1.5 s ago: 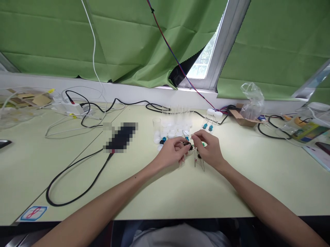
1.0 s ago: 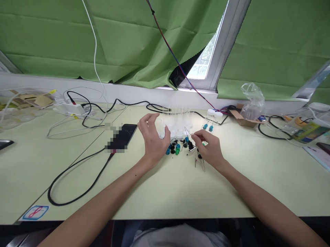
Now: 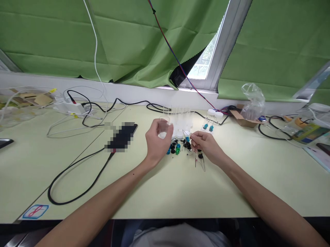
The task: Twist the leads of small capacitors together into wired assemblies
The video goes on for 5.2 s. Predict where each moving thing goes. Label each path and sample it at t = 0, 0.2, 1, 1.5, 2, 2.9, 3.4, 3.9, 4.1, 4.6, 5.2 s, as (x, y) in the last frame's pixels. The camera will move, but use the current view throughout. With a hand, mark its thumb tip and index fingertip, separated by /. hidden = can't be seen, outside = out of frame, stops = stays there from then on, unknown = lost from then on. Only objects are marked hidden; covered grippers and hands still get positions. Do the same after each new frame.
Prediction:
clear plastic tube with white base: (163, 130) (173, 136) (181, 146) (182, 145) (183, 145) (183, 146) (183, 148) (183, 149) (183, 149) (185, 151) (184, 151)
black capacitor assembly with twisted leads: (188, 146) (188, 144) (191, 134) (188, 139) (185, 143) (183, 146) (183, 148) (183, 149) (183, 149) (184, 151) (184, 152)
left hand: (173, 125)/(168, 125) (185, 135)/(179, 133) (192, 150)/(187, 150) (194, 148)/(186, 148) (193, 148)/(187, 148) (193, 149)/(188, 148) (193, 151)/(185, 151) (193, 151)/(187, 151) (194, 151)/(188, 151) (196, 154)/(193, 153) (197, 155)/(190, 154)
right hand: (190, 134)/(193, 141) (192, 133)/(194, 139) (204, 125)/(207, 133) (201, 129)/(202, 134) (196, 133)/(198, 138) (192, 138)/(193, 142) (193, 138)/(194, 143) (192, 139)/(194, 143) (192, 139)/(193, 139) (196, 133)/(193, 133) (194, 135)/(192, 134)

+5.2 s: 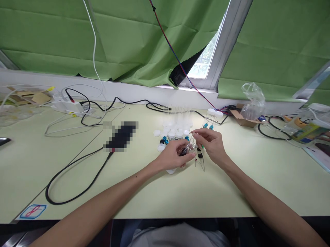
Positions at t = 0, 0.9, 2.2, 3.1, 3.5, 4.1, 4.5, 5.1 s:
clear plastic tube with white base: (184, 151) (183, 150) (181, 149) (181, 148) (178, 144) (177, 142) (177, 142) (179, 145)
left hand: (197, 155)/(190, 154) (194, 154)/(189, 154) (192, 152)/(189, 152) (193, 149)/(186, 152) (191, 142)/(186, 141) (189, 140)/(185, 136) (190, 142)/(184, 133) (181, 134)/(184, 132)
right hand: (194, 134)/(192, 134) (192, 136)/(192, 139) (191, 137)/(194, 152) (190, 140)/(189, 153) (196, 132)/(190, 133) (193, 136)/(189, 133) (194, 136)/(185, 132) (190, 138)/(189, 139)

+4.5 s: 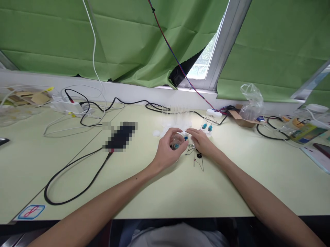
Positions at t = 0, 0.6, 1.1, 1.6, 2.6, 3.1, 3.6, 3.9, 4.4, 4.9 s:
clear plastic tube with white base: (176, 142) (177, 146) (177, 147) (177, 148) (177, 148) (178, 148) (178, 148) (178, 148) (178, 148) (176, 144)
left hand: (188, 142)/(183, 134) (180, 135)/(182, 132) (177, 133)/(183, 134) (178, 133)/(183, 134) (179, 134)/(183, 136) (179, 134)/(184, 136) (180, 134)/(184, 136) (180, 134)/(184, 137) (180, 134)/(184, 137) (183, 137)/(185, 137)
right hand: (193, 137)/(184, 132) (189, 139)/(188, 139) (188, 149)/(187, 151) (185, 148)/(180, 149) (191, 150)/(189, 153) (191, 151)/(191, 153) (190, 149)/(190, 153) (195, 147)/(193, 149) stops

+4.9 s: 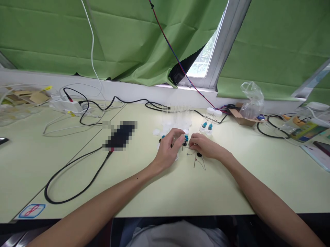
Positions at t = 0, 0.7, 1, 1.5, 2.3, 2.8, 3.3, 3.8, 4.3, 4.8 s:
small component with thin leads: (189, 145) (190, 139) (192, 134) (185, 140) hidden hidden hidden hidden hidden hidden
left hand: (183, 135)/(185, 136) (191, 141)/(187, 138) (187, 143)/(186, 141) (184, 146)/(181, 148) (185, 144)/(182, 146) (184, 136)/(179, 136) (188, 139)/(185, 138) (190, 143)/(187, 140) (192, 144)/(188, 142) (190, 140)/(185, 139)
right hand: (193, 146)/(192, 150) (192, 136)/(191, 137) (195, 133)/(194, 133) (190, 139)/(187, 140) (193, 136)/(188, 135) (189, 141)/(186, 139) (195, 136)/(185, 132) (197, 140)/(182, 134) (192, 138)/(185, 136) (190, 133)/(184, 130)

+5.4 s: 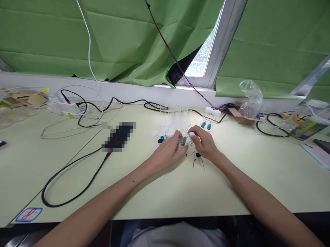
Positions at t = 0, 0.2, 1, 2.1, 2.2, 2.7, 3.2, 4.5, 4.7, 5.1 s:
clear plastic tube with white base: (181, 143) (183, 144) (183, 146) (184, 147) (184, 147) (184, 147) (183, 148) (184, 151) (185, 152) (185, 154)
white tube cap: (192, 134) (193, 136) (193, 141) hidden hidden hidden hidden (194, 140) (195, 142) (195, 143)
left hand: (188, 146)/(182, 145) (187, 147)/(182, 148) (185, 151)/(185, 149) (188, 152)/(185, 149) (188, 152)/(184, 150) (186, 152)/(185, 146) (187, 151)/(185, 149) (196, 154)/(190, 157) (198, 157)/(192, 158) (199, 160)/(194, 160)
right hand: (192, 134)/(188, 135) (190, 137)/(188, 137) (187, 138)/(188, 142) (190, 138)/(194, 146) (190, 138)/(194, 146) (188, 138)/(193, 145) (189, 137)/(194, 145) (196, 133)/(190, 142) (196, 135)/(191, 144) (197, 136)/(192, 146)

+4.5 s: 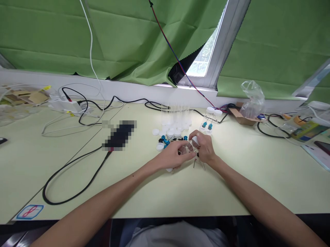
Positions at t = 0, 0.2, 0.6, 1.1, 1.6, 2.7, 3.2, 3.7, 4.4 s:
clear plastic tube with white base: (185, 150) (186, 152) (186, 153) (187, 155) (186, 155) (186, 153) (180, 151) (182, 148) (192, 140)
black capacitor assembly with twisted leads: hidden hidden hidden hidden hidden hidden (177, 156) (180, 153) (187, 145)
white tube cap: (195, 140) (196, 141) (196, 143) (197, 143) (197, 143) (195, 141) (190, 132) (190, 133) (200, 125)
left hand: (197, 154)/(191, 156) (199, 157)/(193, 158) (201, 160)/(195, 160) (202, 159)/(197, 161) (201, 159)/(196, 161) (200, 155)/(195, 158) (185, 132)/(192, 148) (184, 133)/(186, 151) (182, 134)/(185, 133)
right hand: (198, 133)/(191, 142) (198, 135)/(192, 144) (198, 136)/(193, 146) (200, 137)/(193, 147) (200, 137)/(193, 147) (196, 134)/(188, 143) (196, 134)/(188, 129) (187, 138)/(185, 128) (192, 133)/(198, 123)

